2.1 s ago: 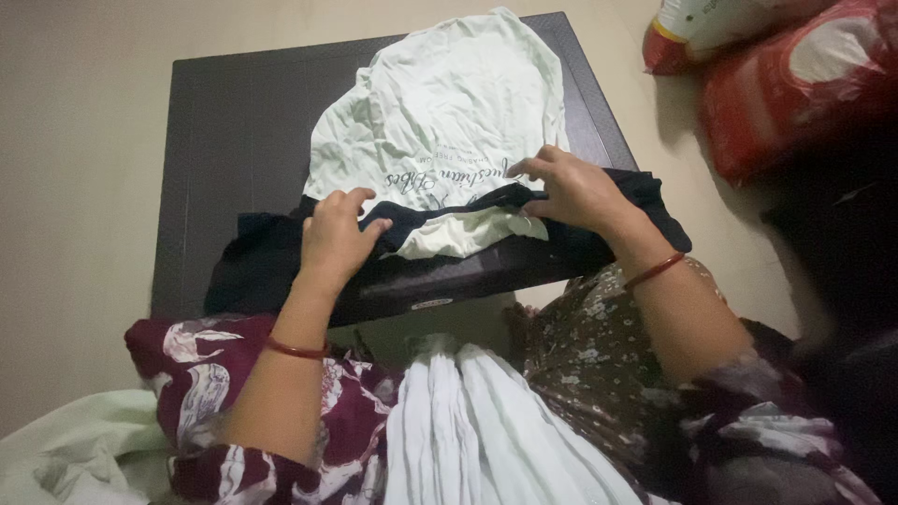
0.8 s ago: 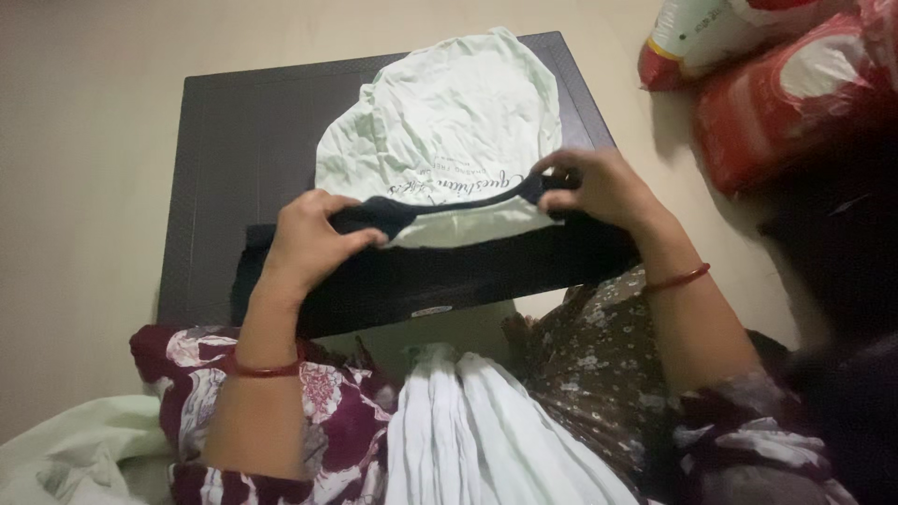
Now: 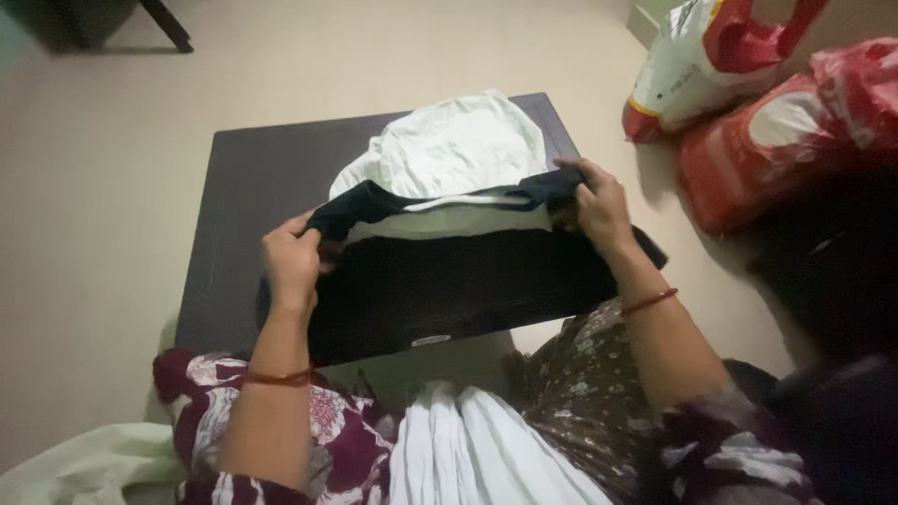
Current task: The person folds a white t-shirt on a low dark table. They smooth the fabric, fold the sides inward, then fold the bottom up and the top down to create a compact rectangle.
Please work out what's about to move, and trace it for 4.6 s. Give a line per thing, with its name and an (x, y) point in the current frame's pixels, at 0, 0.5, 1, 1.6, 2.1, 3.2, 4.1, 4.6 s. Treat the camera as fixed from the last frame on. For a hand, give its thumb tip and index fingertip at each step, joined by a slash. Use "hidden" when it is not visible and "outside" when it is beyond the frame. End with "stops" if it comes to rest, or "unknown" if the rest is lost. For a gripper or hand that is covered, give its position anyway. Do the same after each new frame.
white t-shirt with dark sleeves: (449, 189) outside (470, 24) (561, 148) (406, 247) (408, 230) (398, 234) (400, 223)
left hand: (320, 233)/(327, 210) outside outside (368, 204)/(378, 198) (218, 243)/(183, 245) (354, 295)/(328, 267) (261, 233)/(234, 223) (299, 250)/(274, 222)
right hand: (583, 196)/(558, 169) outside outside outside (538, 161)/(547, 129) (550, 151)/(564, 116) (525, 210)/(521, 183) (530, 189)/(514, 169)

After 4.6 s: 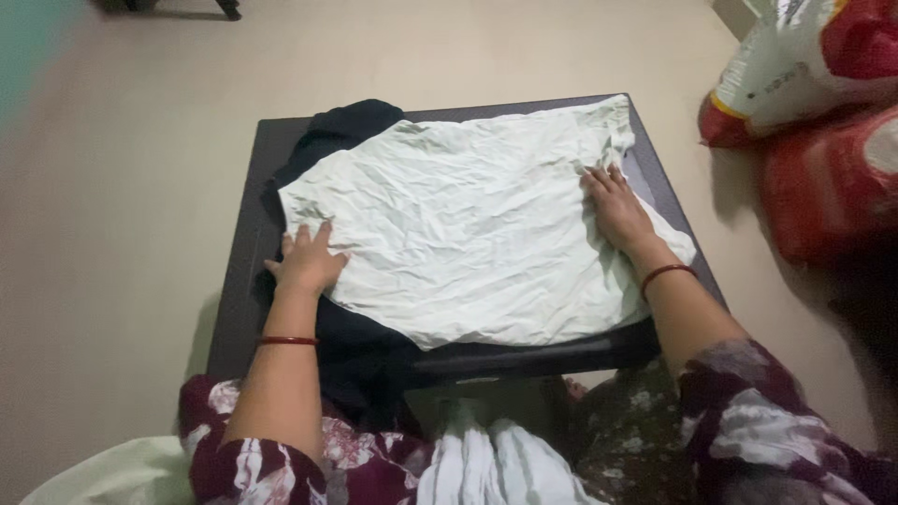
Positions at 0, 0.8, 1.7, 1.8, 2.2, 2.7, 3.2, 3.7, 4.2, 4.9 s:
left hand: (351, 254)/(326, 221) (370, 316)/(331, 299) (359, 332)/(338, 328) (390, 346)/(363, 330) (398, 361)/(393, 335) (362, 307)/(359, 292) (345, 302)/(342, 290) (346, 331)/(348, 315) (357, 330)/(357, 311) (349, 323)/(349, 308)
right hand: (602, 199)/(586, 175) (660, 263)/(690, 247) (659, 261)/(670, 267) (643, 276)/(665, 281) (673, 258)/(674, 252) (646, 257)/(670, 249) (697, 230)/(685, 231) (666, 337)/(680, 331) (727, 209)/(714, 209) (705, 276)/(696, 246)

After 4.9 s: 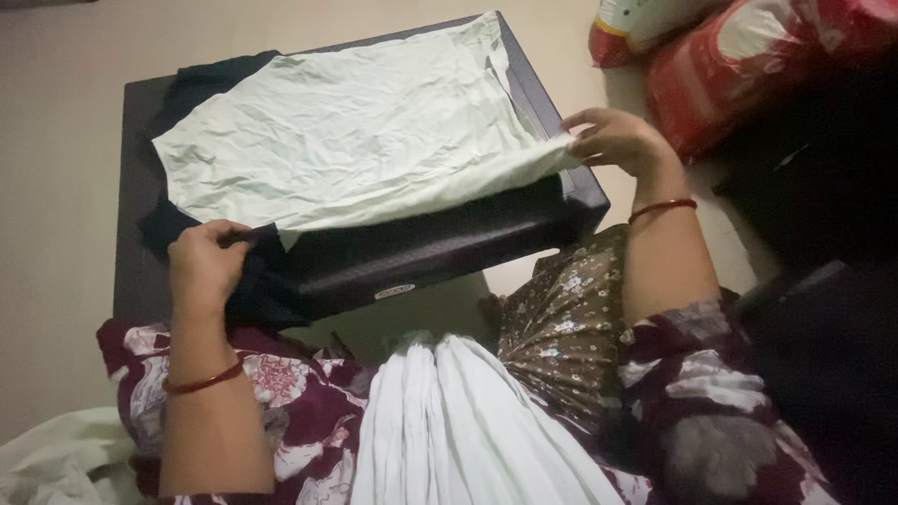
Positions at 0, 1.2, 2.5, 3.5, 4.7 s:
white t-shirt with dark sleeves: (344, 143) (343, 143) (361, 156) (351, 161) (342, 151)
left hand: (248, 242)/(247, 228) (231, 233)/(232, 223) (274, 250)/(266, 245) (179, 166)/(152, 146) (399, 219)/(402, 172)
right hand: (571, 150)/(565, 129) (549, 177)/(558, 173) (598, 155)/(597, 152) (553, 112)/(560, 94) (510, 128)/(528, 124)

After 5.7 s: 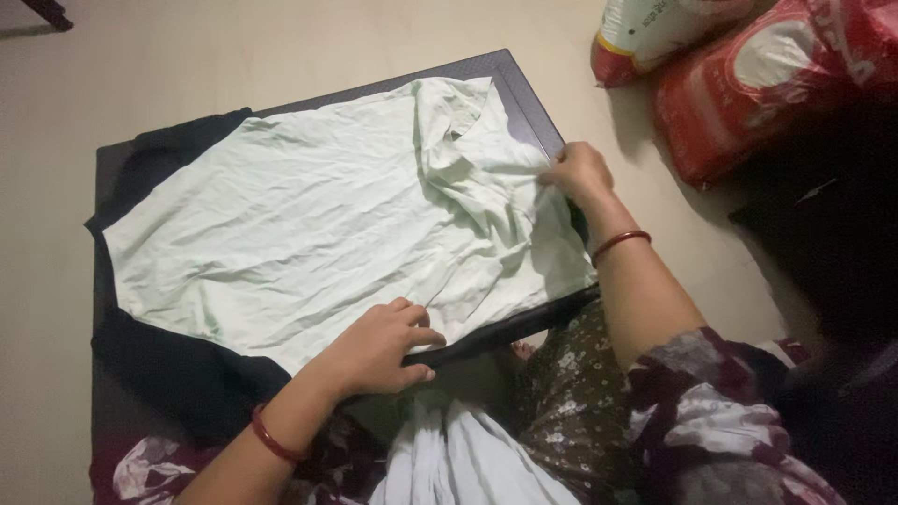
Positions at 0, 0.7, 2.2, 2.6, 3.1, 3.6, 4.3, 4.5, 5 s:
white t-shirt with dark sleeves: (337, 236) (339, 240) (337, 230) (345, 227) (345, 238) (357, 232) (350, 233) stops
left hand: (430, 379)/(442, 346) (334, 254)/(318, 232) (350, 321)/(328, 263) (311, 358)/(276, 297) (314, 396)/(270, 353) (268, 378)/(280, 352) (292, 289)/(260, 264) (299, 286)/(264, 250) (294, 286)/(261, 256)
right hand: (542, 183)/(555, 175) (522, 156)/(532, 144) (559, 237)/(572, 229) (596, 224)/(609, 217) (562, 253)/(580, 240) (590, 251)/(612, 244) (505, 174)/(508, 160) (495, 184)/(499, 164) (548, 112)/(552, 111)

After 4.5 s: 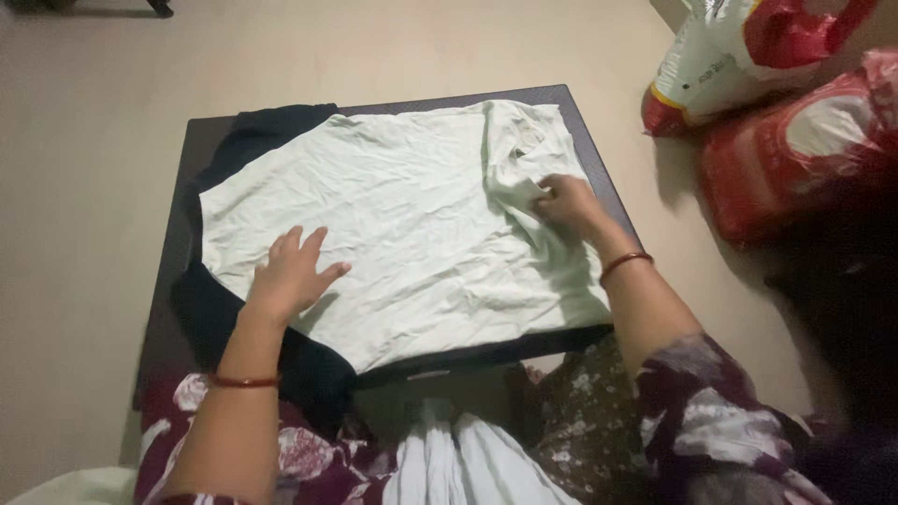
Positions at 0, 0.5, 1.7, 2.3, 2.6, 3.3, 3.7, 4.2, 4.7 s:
white t-shirt with dark sleeves: (393, 234) (393, 237) (420, 270) (417, 262) (416, 264) (409, 274) (412, 270) (411, 242) (410, 237)
left hand: (348, 269)/(321, 231) (343, 269)/(315, 236) (353, 129)/(350, 116) (341, 97)/(334, 104) (336, 101)/(331, 113) (337, 111)/(330, 120) (326, 101)/(324, 104) (269, 126)/(249, 122) (201, 132)/(193, 145)
right hand: (538, 205)/(544, 187) (597, 146)/(600, 145) (576, 85)/(580, 86) (565, 85)/(566, 82) (597, 68)/(593, 79) (568, 91)/(575, 102) (572, 84)/(577, 90) (458, 151)/(464, 120) (468, 153)/(472, 125)

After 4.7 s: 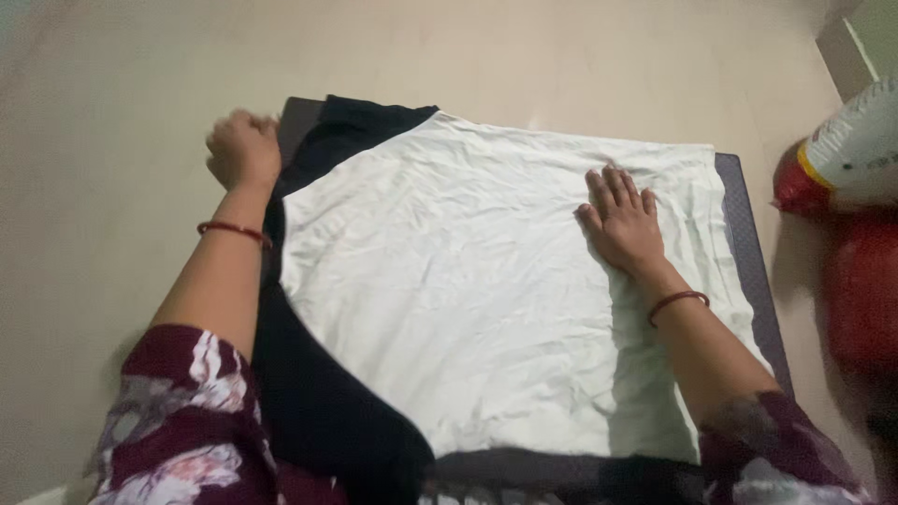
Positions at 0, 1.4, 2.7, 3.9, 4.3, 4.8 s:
white t-shirt with dark sleeves: (484, 288) (504, 289) (529, 315) stops
left hand: (275, 117)/(262, 130) (422, 431)/(434, 412) (523, 431)/(525, 355) (478, 335)/(446, 276) (515, 283)/(494, 228) (512, 285)/(490, 232)
right hand: (583, 209)/(595, 174) (742, 404)/(754, 400) (638, 313)/(656, 291) (625, 292)/(632, 274) (587, 262)/(587, 229) (611, 260)/(618, 224)

